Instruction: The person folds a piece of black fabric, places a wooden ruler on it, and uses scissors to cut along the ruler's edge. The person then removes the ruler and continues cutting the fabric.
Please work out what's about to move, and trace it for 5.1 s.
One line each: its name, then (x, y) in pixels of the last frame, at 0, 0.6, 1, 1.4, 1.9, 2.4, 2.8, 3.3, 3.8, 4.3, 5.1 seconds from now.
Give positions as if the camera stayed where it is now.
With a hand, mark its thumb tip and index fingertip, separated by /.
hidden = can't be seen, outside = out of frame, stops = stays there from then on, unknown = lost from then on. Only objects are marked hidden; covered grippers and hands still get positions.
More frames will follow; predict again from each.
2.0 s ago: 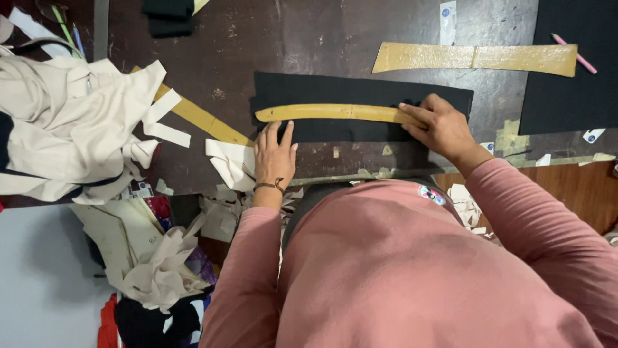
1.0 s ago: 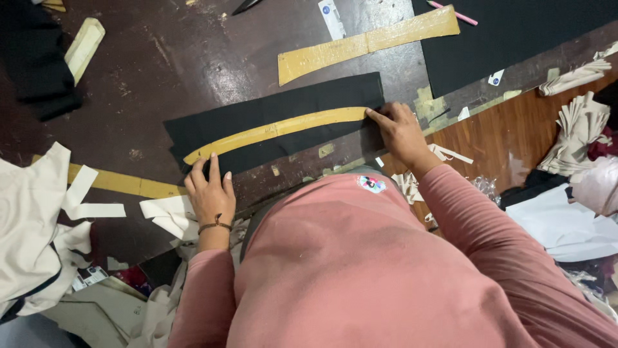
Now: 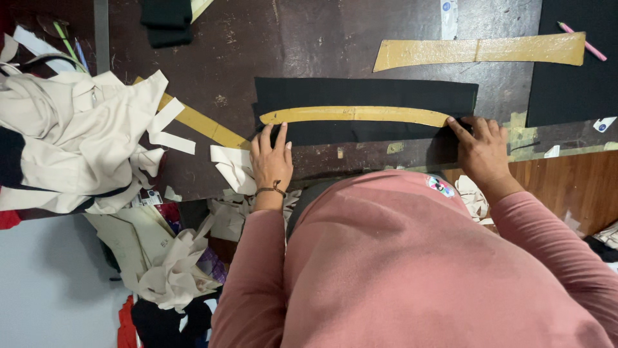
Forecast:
black fabric strip: (365, 101) (365, 101) (365, 101) (365, 101) (365, 101) (362, 104) (367, 102) (365, 101) (362, 114) stops
narrow curved wooden ruler: (354, 113) (353, 114) (353, 112) (354, 113) (357, 112) (359, 112) (359, 112) (361, 109) outside outside outside
left hand: (287, 145)/(285, 124) (251, 140)/(272, 122) (250, 138)/(265, 121) (252, 141)/(268, 122) (256, 142)/(264, 120) (247, 128)/(244, 119) (258, 123)/(251, 119) (260, 124)/(253, 120) (267, 124)/(251, 119) (265, 121)/(249, 117) (265, 123)/(252, 120)
right hand: (467, 139)/(450, 119) (468, 137)/(450, 119) (467, 137)/(450, 123) (467, 134)/(450, 123) (467, 133)/(453, 119) (468, 113)/(476, 112) (465, 108)/(475, 111) (434, 119)/(442, 109) (485, 59)/(505, 41) (459, 115)/(470, 114) (468, 109)/(479, 104)

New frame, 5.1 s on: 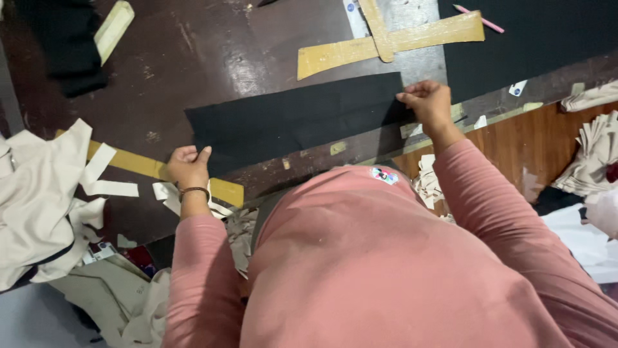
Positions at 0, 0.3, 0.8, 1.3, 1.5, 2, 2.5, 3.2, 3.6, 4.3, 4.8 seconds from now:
black fabric strip: (297, 120) (300, 121) (301, 120) (299, 120) (299, 123) (299, 121) (298, 122) (295, 115) (290, 115) (277, 113) (277, 113)
black tailor's scissors: (268, 2) (268, 2) (268, 2) (268, 2) (268, 2) (268, 2) (268, 2) (268, 2) (268, 2) (268, 2) outside
left hand: (208, 147)/(194, 147) (244, 160)/(237, 141) (262, 168)/(247, 142) (214, 145)/(192, 142) (214, 145)/(198, 143) (210, 141)/(191, 141) (205, 142)/(190, 140) (195, 129)/(178, 121) (232, 136)/(217, 122) (360, 149)/(346, 136) (377, 144)/(358, 133)
right hand: (397, 96)/(406, 89) (370, 119)/(370, 104) (378, 123)/(374, 106) (390, 93)/(403, 84) (391, 97)/(400, 90) (393, 100)/(405, 86) (397, 101)/(408, 88) (396, 101)/(404, 89) (375, 107)/(370, 101) outside outside

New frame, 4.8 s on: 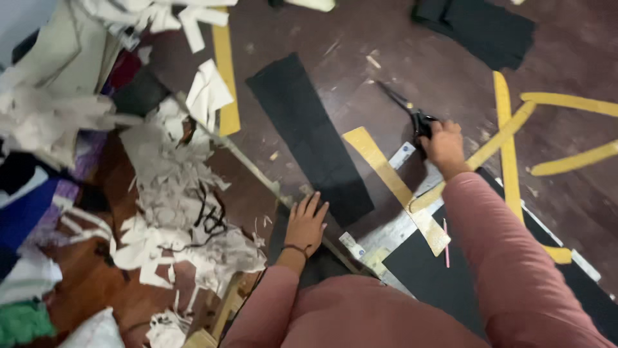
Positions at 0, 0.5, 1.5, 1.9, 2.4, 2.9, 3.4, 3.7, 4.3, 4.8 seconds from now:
black tailor's scissors: (411, 109) (382, 200) (372, 216) (367, 221) (373, 232) (372, 230) (371, 227) (372, 229) (381, 182) (373, 184)
left hand: (326, 224)/(327, 205) (323, 224)/(325, 205) (325, 231)/(329, 214) (292, 168)/(295, 162) (270, 94)/(266, 93) (265, 91)/(265, 89) (278, 96)/(271, 82) (297, 109)/(284, 86) (320, 188)/(299, 149) (330, 222)/(333, 211)
right hand: (420, 140)/(433, 128) (387, 228)/(389, 216) (386, 244)/(389, 228) (387, 253)/(388, 237) (394, 263)/(392, 242) (394, 261)/(389, 241) (395, 259)/(390, 240) (395, 262)/(391, 245) (368, 212)/(388, 210) (370, 210)/(387, 204)

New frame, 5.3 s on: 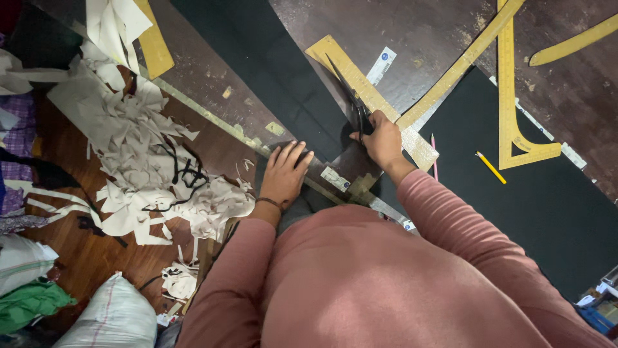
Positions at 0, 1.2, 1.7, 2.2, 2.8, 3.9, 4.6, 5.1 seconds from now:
black tailor's scissors: (355, 102) (357, 109) (359, 113) (359, 112) (359, 113) (346, 193) (340, 181) (330, 173)
left hand: (306, 168)/(312, 153) (246, 31)/outside outside outside outside (321, 162)/(302, 155) stops
right hand: (353, 135)/(369, 125) (354, 142)/(370, 132) (355, 141)/(372, 130) (355, 141)/(372, 131) (356, 142)/(373, 129) (344, 212)/(356, 214) (336, 203)/(350, 204) (328, 192)/(343, 195)

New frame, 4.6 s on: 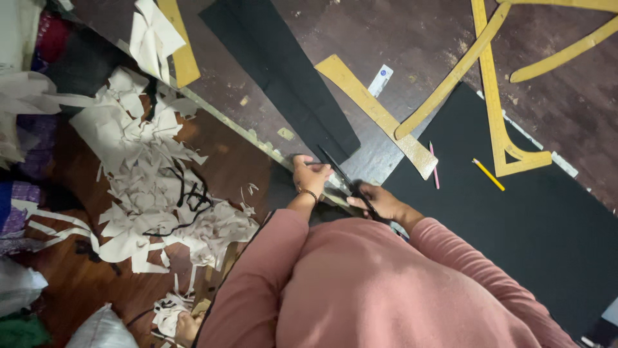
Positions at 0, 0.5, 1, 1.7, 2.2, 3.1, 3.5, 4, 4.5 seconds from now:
black tailor's scissors: (349, 183) (339, 172) (326, 154) (309, 135) (297, 121) (279, 94) (267, 78) (247, 61) (232, 39)
right hand: (346, 203)/(358, 206) (338, 190)/(352, 195) (324, 175)/(339, 180) (309, 154)/(324, 162) (294, 135)/(312, 145) (275, 109)/(296, 118) (261, 91)/(283, 102) (241, 72)/(265, 85) (220, 49)/(245, 64)

